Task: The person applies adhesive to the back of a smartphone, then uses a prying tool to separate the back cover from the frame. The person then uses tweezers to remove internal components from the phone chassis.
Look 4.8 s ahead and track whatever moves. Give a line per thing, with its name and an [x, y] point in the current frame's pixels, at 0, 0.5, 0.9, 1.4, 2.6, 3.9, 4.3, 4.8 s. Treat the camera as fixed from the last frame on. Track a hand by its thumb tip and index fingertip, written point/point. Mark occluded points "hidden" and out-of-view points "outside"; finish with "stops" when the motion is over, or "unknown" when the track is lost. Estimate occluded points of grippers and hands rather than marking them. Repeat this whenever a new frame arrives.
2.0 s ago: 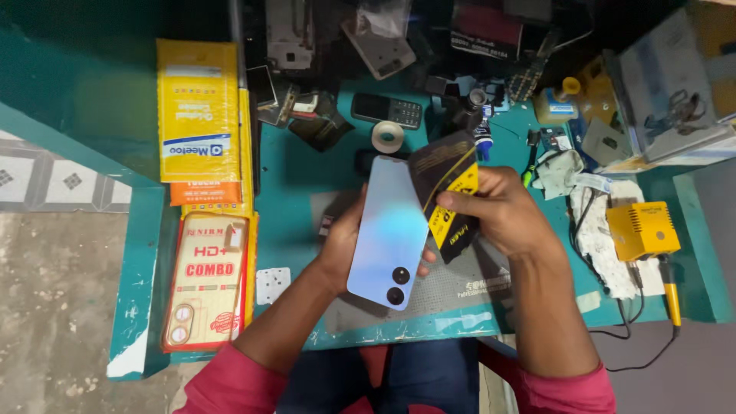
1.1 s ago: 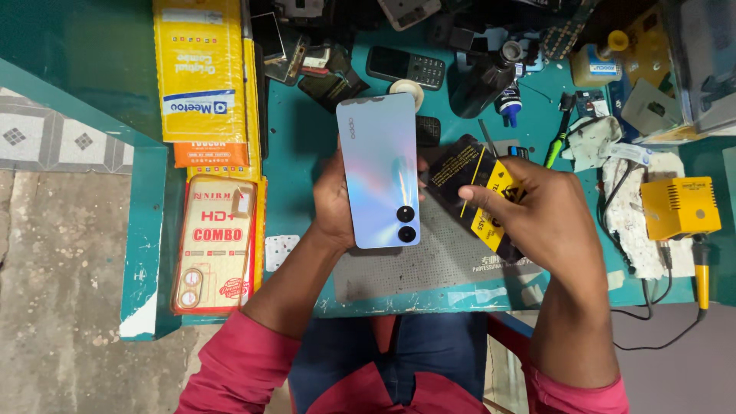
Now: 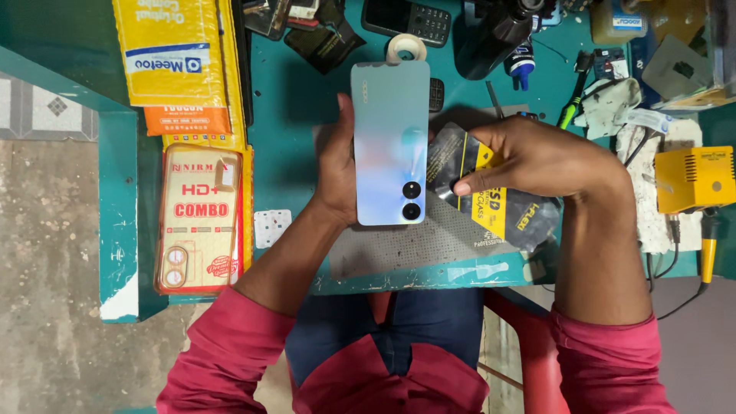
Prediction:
light blue smartphone: [391, 144] [384, 137] [382, 139] [365, 128] [396, 144] [394, 151] [390, 145] [385, 139]
phone back cover (blue outside, grey inside): [391, 144] [384, 137] [382, 139] [365, 128] [396, 144] [394, 151] [390, 145] [385, 139]
black and yellow tempered glass card: [489, 190] [480, 202] [463, 229] [468, 262] [476, 245] [476, 254] [479, 246] [480, 222]
left hand: [338, 100]/[412, 110] [332, 100]/[407, 107] [327, 101]/[404, 98] [306, 92]/[392, 97] [343, 103]/[424, 123] [349, 108]/[420, 120] [345, 100]/[419, 115] [336, 91]/[412, 108]
right hand: [463, 191]/[471, 177] [430, 188]/[425, 154] [432, 193]/[433, 176] [439, 217]/[442, 207] [438, 212]/[439, 200] [434, 222]/[434, 215] [432, 214]/[429, 203] [435, 193]/[430, 183]

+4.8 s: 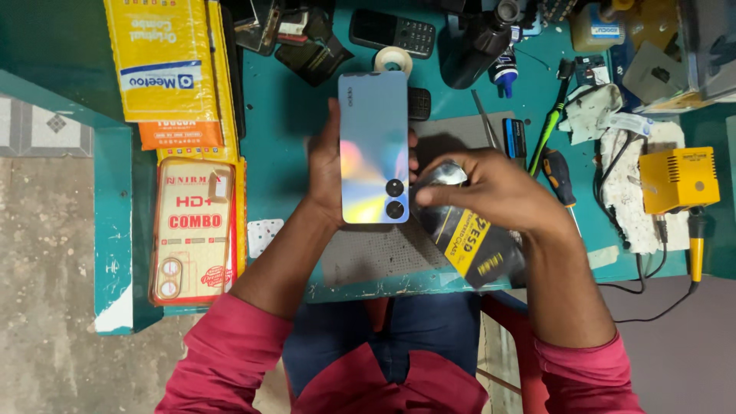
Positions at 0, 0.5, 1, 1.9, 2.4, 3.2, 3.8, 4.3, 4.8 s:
light blue smartphone: [375, 147] [348, 130] [353, 134] stops
phone back cover (blue outside, grey inside): [375, 147] [348, 130] [353, 134] stops
black glue cleaner bottle: [478, 46] [489, 42] [445, 83] [443, 93] [445, 98] [449, 96] [448, 92] stops
left hand: [326, 101]/[402, 116] [289, 98]/[368, 96] [295, 95]/[374, 105] [301, 97]/[377, 99] [303, 97]/[379, 100] [302, 98]/[380, 102] [301, 98]/[379, 103] [303, 96]/[381, 107] [301, 96]/[371, 102]
right hand: [426, 199]/[421, 189] [458, 71]/[530, 16] [442, 111]/[454, 64] [424, 138]/[425, 144] [425, 142]/[428, 149] [425, 139]/[428, 147] [424, 138]/[428, 141] [425, 137]/[432, 141] [423, 131]/[426, 133]

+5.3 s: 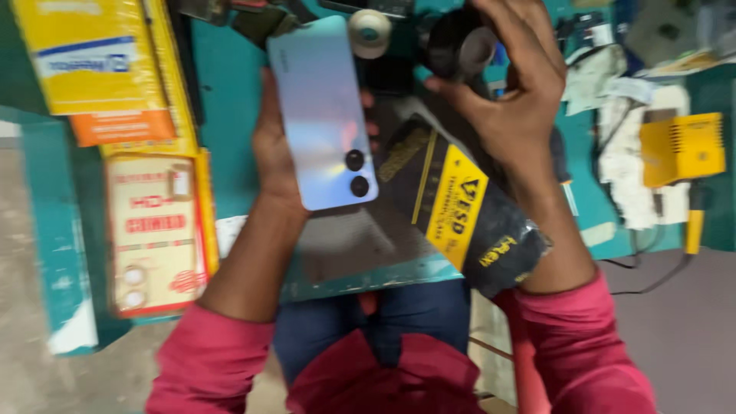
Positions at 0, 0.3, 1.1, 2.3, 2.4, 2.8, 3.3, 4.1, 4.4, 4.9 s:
light blue smartphone: [323, 113] [325, 114] [316, 119] [324, 128] [320, 123] [340, 141] [329, 140] [309, 122] [302, 115] [290, 112]
phone back cover (blue outside, grey inside): [323, 113] [325, 114] [316, 119] [324, 128] [320, 123] [340, 141] [329, 140] [309, 122] [302, 115] [290, 112]
black and yellow tempered glass card: [458, 205] [458, 205] [439, 199] [434, 240] [429, 243] [452, 238] [441, 249] [400, 249] [371, 248] [332, 243]
black glue cleaner bottle: [458, 46] [480, 9] [440, 21] stops
left hand: [260, 75]/[345, 74] [256, 74]/[348, 73] [240, 80]/[344, 83] [256, 86]/[352, 83] [252, 81]/[346, 92] [278, 86]/[369, 97] [261, 92]/[354, 97] [239, 90]/[331, 84] [227, 100]/[322, 80] [215, 102]/[304, 82]
right hand: [433, 79]/[476, 4] [452, 19]/outside [407, 189]/[403, 168] [391, 211]/[391, 189] [390, 204]/[389, 182] [390, 210]/[393, 201] [383, 210]/[390, 203] [376, 188]/[375, 188] [368, 185]/[367, 193] [354, 198]/[346, 195]

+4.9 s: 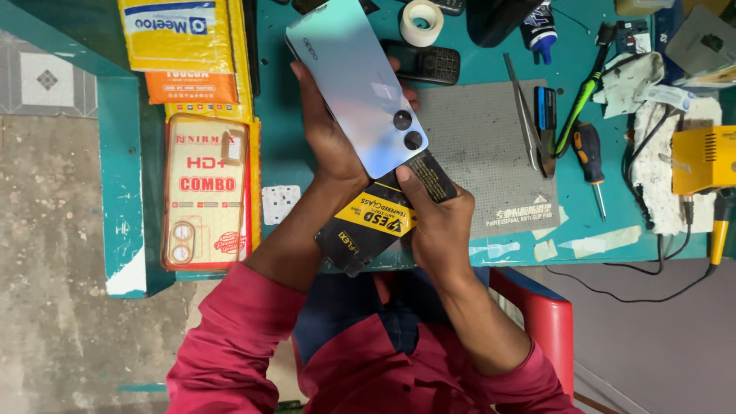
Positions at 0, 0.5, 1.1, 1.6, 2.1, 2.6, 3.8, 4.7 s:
light blue smartphone: [358, 86] [362, 86] [362, 88] [360, 88] [356, 95] [347, 95] [358, 97] [373, 99]
phone back cover (blue outside, grey inside): [358, 86] [364, 86] [368, 88] [383, 83] [381, 87] [379, 86] [408, 72] [491, 59]
black and yellow tempered glass card: [383, 212] [369, 243] [471, 185] [468, 195] stops
left hand: [291, 70]/[374, 59] [299, 74]/[383, 63] [308, 69]/[384, 52] [341, 84]/[401, 74] [339, 86]/[390, 66] [345, 77]/[388, 67] [347, 78]/[388, 66] [342, 82]/[394, 60]
right hand: [404, 174]/[396, 171] [378, 195]/[373, 194] [467, 143]/[556, 81] [373, 168]/[448, 82] [385, 166]/[433, 119] [386, 167]/[420, 129] [466, 144]/[485, 130] [528, 130]/[540, 124]

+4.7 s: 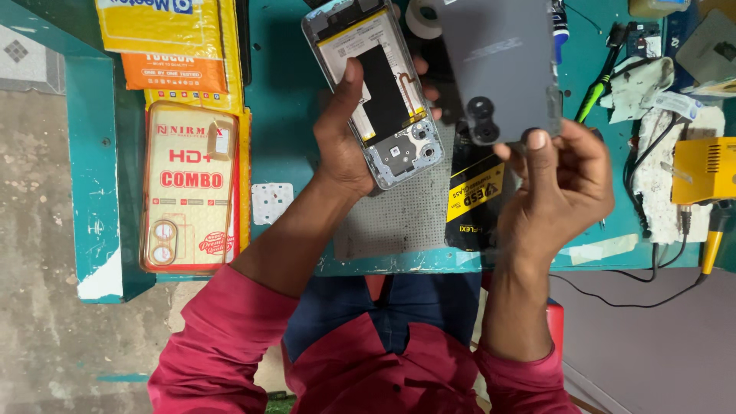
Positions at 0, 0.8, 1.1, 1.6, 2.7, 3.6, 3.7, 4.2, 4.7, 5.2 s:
light blue smartphone: [375, 90] [236, 108] [154, 273] [220, 300] [302, 220] [222, 295] [207, 305] [167, 347] [186, 332] [326, 242]
phone back cover (blue outside, grey inside): [504, 52] [449, 105] [329, 146] [280, 132] [293, 141] stops
small SIM card tray: hidden hidden hidden [326, 124] hidden [351, 90] [351, 92] [187, 181] [195, 181] [195, 181]
left hand: [343, 70]/[399, 47] [49, 87]/[252, 54] outside/[150, 185] [102, 328]/[231, 234] [200, 207]/[324, 155] [112, 313]/[217, 227] [100, 331]/[200, 231] [55, 394]/[145, 282] [74, 365]/[179, 268] [242, 239]/[338, 175]
right hand: [540, 133]/[553, 126] [541, 93]/[550, 80] [343, 74]/[328, 55] [248, 52]/[224, 35] [383, 118]/[346, 105] [345, 113]/[357, 91] [351, 113]/[357, 91] [179, 209]/[173, 184] [360, 183]/[366, 126] [445, 227]/[521, 174]

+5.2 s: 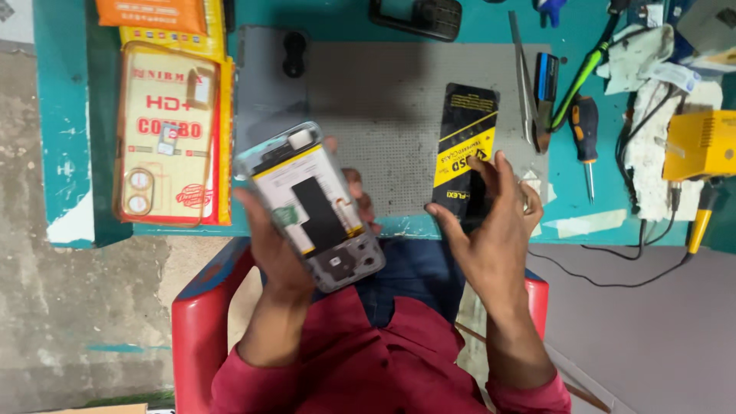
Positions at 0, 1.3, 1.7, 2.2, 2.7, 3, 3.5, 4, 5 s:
light blue smartphone: [313, 209] [367, 178] [367, 177] [365, 176] [388, 192] [398, 209] [460, 176] [446, 182] [435, 171]
black and yellow tempered glass card: [466, 152] [488, 161] [491, 159] [497, 161] [620, 137] stops
left hand: [227, 197]/[328, 145] [301, 162]/[383, 129] [298, 168]/[381, 133] [298, 173]/[370, 125] [387, 243]/[360, 140] [432, 260]/[355, 186] [428, 244]/[420, 168] [416, 198]/[423, 177] [407, 190]/[415, 166]
right hand: [433, 209]/[510, 155] [464, 191]/[532, 135] [465, 192]/[527, 142] [508, 169]/[529, 154] [647, 149]/[674, 142] [524, 193]/[516, 179] [512, 161]/[492, 140] [483, 167]/[474, 140] [463, 183]/[458, 157]

